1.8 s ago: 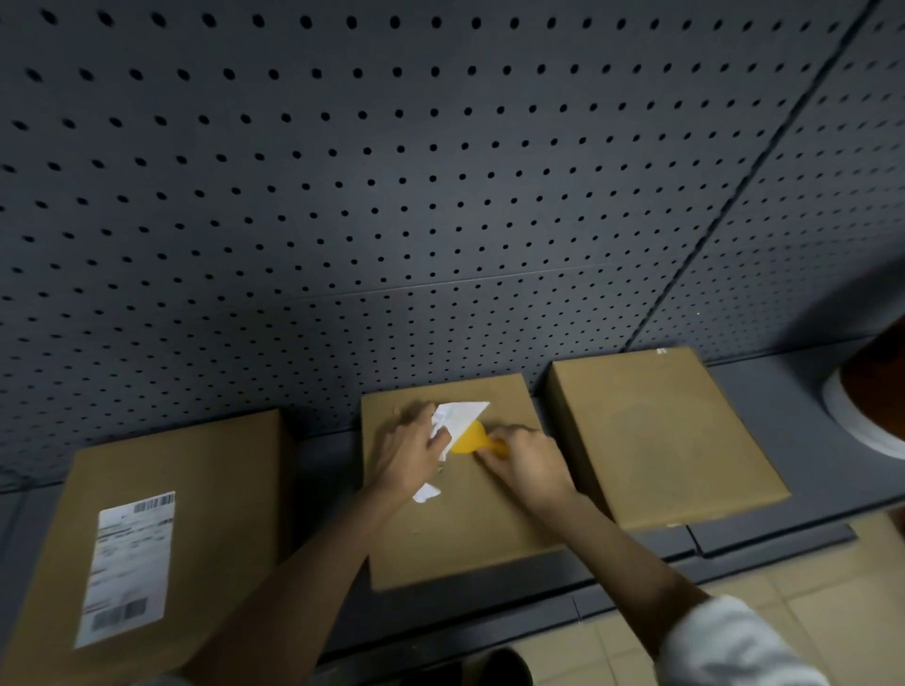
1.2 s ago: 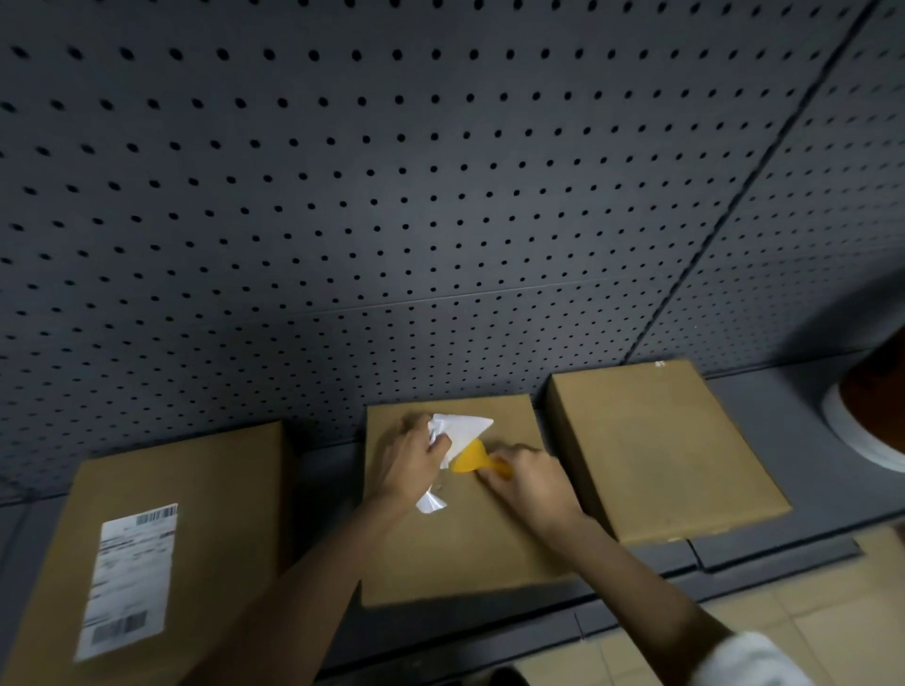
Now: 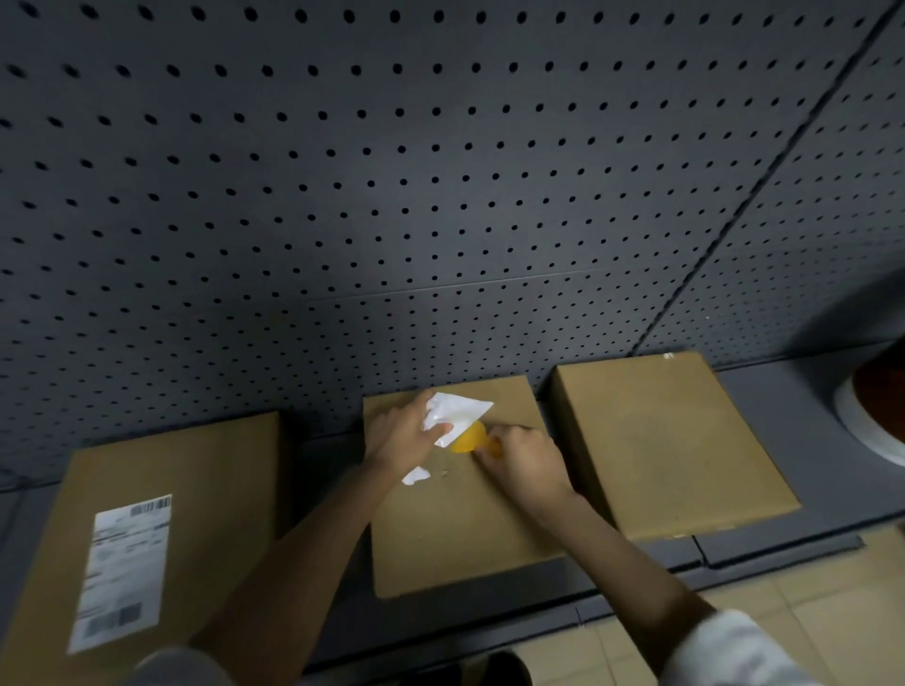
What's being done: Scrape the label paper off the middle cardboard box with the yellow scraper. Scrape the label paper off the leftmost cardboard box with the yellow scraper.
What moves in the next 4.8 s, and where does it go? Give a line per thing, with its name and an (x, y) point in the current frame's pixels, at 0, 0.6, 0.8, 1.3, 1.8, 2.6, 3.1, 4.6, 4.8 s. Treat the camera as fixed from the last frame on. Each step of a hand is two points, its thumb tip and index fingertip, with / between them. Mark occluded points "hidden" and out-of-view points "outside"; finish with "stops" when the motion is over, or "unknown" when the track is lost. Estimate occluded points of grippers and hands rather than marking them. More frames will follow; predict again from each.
yellow plastic scraper: (474, 438) (489, 449) (470, 433) (473, 445) (457, 454) (432, 460) (344, 533) (160, 628) (145, 636)
torn white label paper: (454, 416) (452, 413) (449, 413) (434, 398) (395, 401) (331, 452) (245, 575) (83, 605) (82, 607)
left hand: (451, 419)/(431, 391) (445, 411)/(423, 387) (442, 410)/(424, 393) (418, 395)/(410, 385) (382, 398)/(375, 387) (327, 431)/(325, 427) (237, 547)/(218, 521) (114, 620)/(89, 614) (113, 622)/(85, 618)
right hand: (477, 447)/(490, 446) (493, 455)/(507, 452) (472, 440)/(487, 438) (479, 449)/(492, 444) (460, 459)/(473, 456) (437, 468)/(451, 468) (352, 541)/(358, 530) (147, 646)/(186, 627) (133, 655)/(167, 623)

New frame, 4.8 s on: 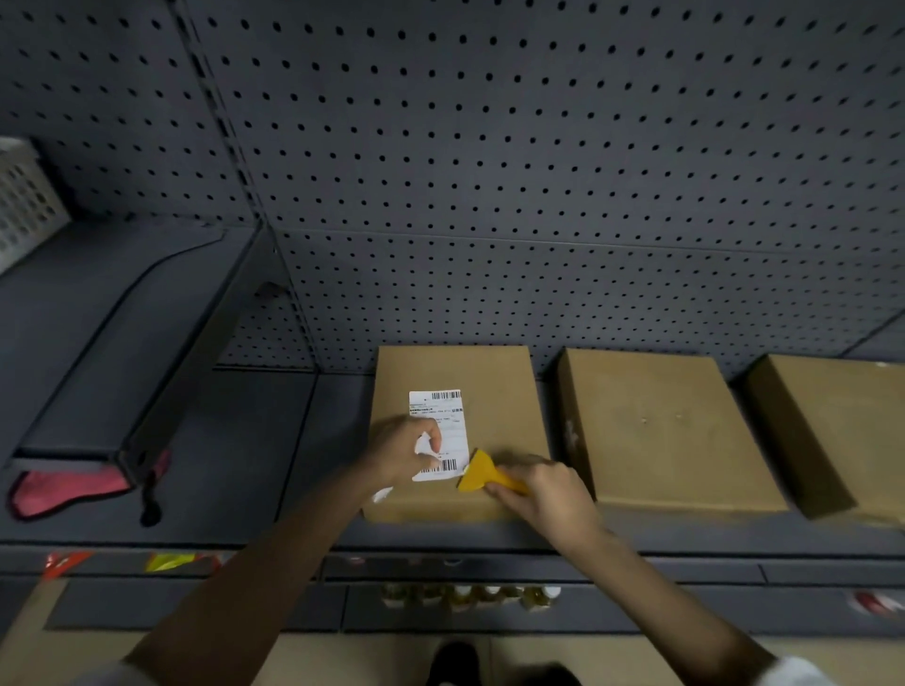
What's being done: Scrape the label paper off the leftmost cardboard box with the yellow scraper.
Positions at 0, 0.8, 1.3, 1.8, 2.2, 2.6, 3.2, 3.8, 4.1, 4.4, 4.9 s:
yellow plastic scraper: (484, 474) (517, 425) (507, 305) (505, 461) (498, 453) (494, 446) (462, 447) (470, 456) (494, 460) (476, 454) (486, 455)
torn white label paper: (423, 448) (422, 445) (402, 470) (411, 474) (397, 481) (396, 486) (393, 488) (397, 489) stops
left hand: (435, 467)/(434, 454) (431, 457)/(437, 459) (464, 459)/(436, 459) (451, 446)/(446, 443) (443, 435)/(437, 440) (439, 433)/(431, 439) (468, 448)/(439, 443) (442, 442)/(440, 435) (442, 437)/(438, 433) (440, 437)/(435, 436) (435, 425)/(432, 430)
right hand: (486, 482)/(490, 472) (525, 437)/(531, 430) (516, 322)/(521, 309) (508, 468)/(516, 460) (499, 460)/(505, 453) (494, 455)/(504, 448) (464, 456)/(473, 449) (479, 468)/(477, 454) (500, 471)/(504, 449) (484, 463)/(491, 448) (493, 466)/(496, 450)

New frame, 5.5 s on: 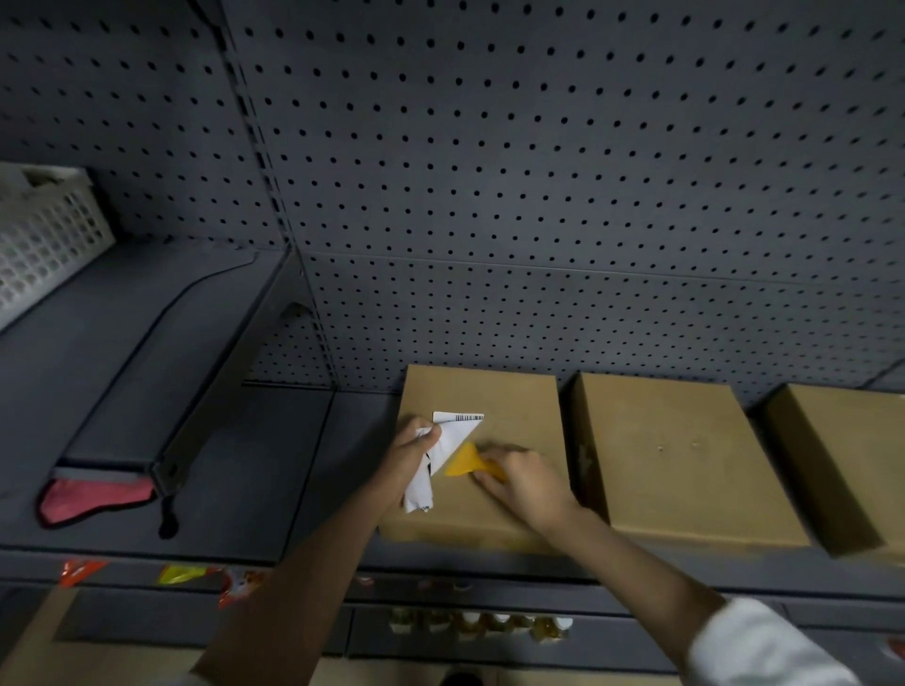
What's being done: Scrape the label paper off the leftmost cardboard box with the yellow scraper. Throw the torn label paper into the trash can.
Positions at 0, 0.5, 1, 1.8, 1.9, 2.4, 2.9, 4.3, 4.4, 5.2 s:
yellow plastic scraper: (468, 461) (465, 461) (522, 486) (456, 448) (461, 454) (465, 448) (459, 464) (728, 449) (814, 464) outside
torn white label paper: (419, 494) (418, 490) (422, 492) (424, 479) (423, 480) (432, 474) (404, 453) (658, 406) (728, 423) outside
white barcode shipping label: (451, 436) (451, 430) (452, 435) (440, 426) (441, 426) (444, 424) (406, 409) (680, 386) (748, 401) outside
left hand: (439, 430)/(437, 438) (452, 452)/(437, 427) (444, 446)/(440, 417) (425, 431)/(423, 429) (423, 429)/(419, 428) (425, 428)/(423, 430) (393, 419)/(393, 416) (701, 366)/(728, 332) (791, 394)/(826, 362) outside
right hand: (478, 472)/(480, 457) (472, 473)/(474, 467) (530, 498)/(527, 486) (462, 458)/(464, 455) (470, 466)/(470, 458) (475, 461)/(476, 453) (468, 474)/(474, 473) (738, 470)/(730, 443) (829, 487)/(819, 462) outside

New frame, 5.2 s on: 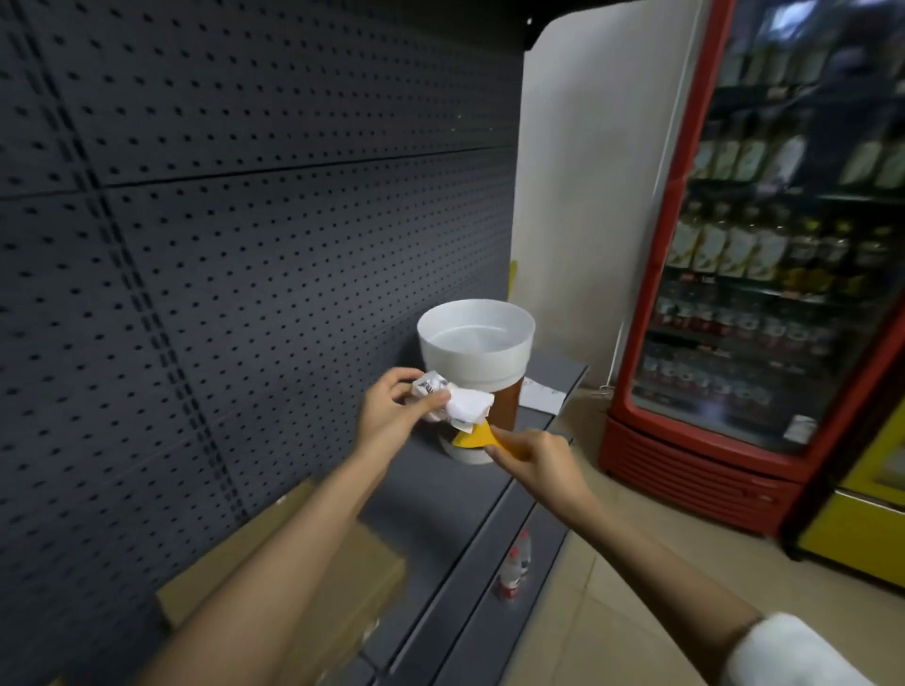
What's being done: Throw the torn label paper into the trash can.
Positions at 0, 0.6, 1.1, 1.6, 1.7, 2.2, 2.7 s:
yellow plastic scraper: (479, 436) (520, 318) (519, 326) (530, 342) (532, 345) (536, 359) (416, 424)
torn white label paper: (441, 397) (467, 305) (472, 319) (468, 320) (472, 328) (497, 350) (497, 350)
white barcode shipping label: (461, 405) (468, 308) (477, 319) (471, 320) (476, 325) (497, 350) (497, 350)
left hand: (445, 397)/(429, 381) (479, 298)/(464, 283) (470, 306)/(467, 304) (471, 328)/(473, 300) (470, 321)/(471, 301) (482, 323)/(460, 283) (355, 454)/(344, 427)
right hand: (489, 446)/(480, 426) (528, 325)/(526, 326) (528, 332)/(518, 322) (541, 346)/(529, 337) (541, 349)/(529, 340) (546, 362)/(533, 357) (427, 429)/(433, 429)

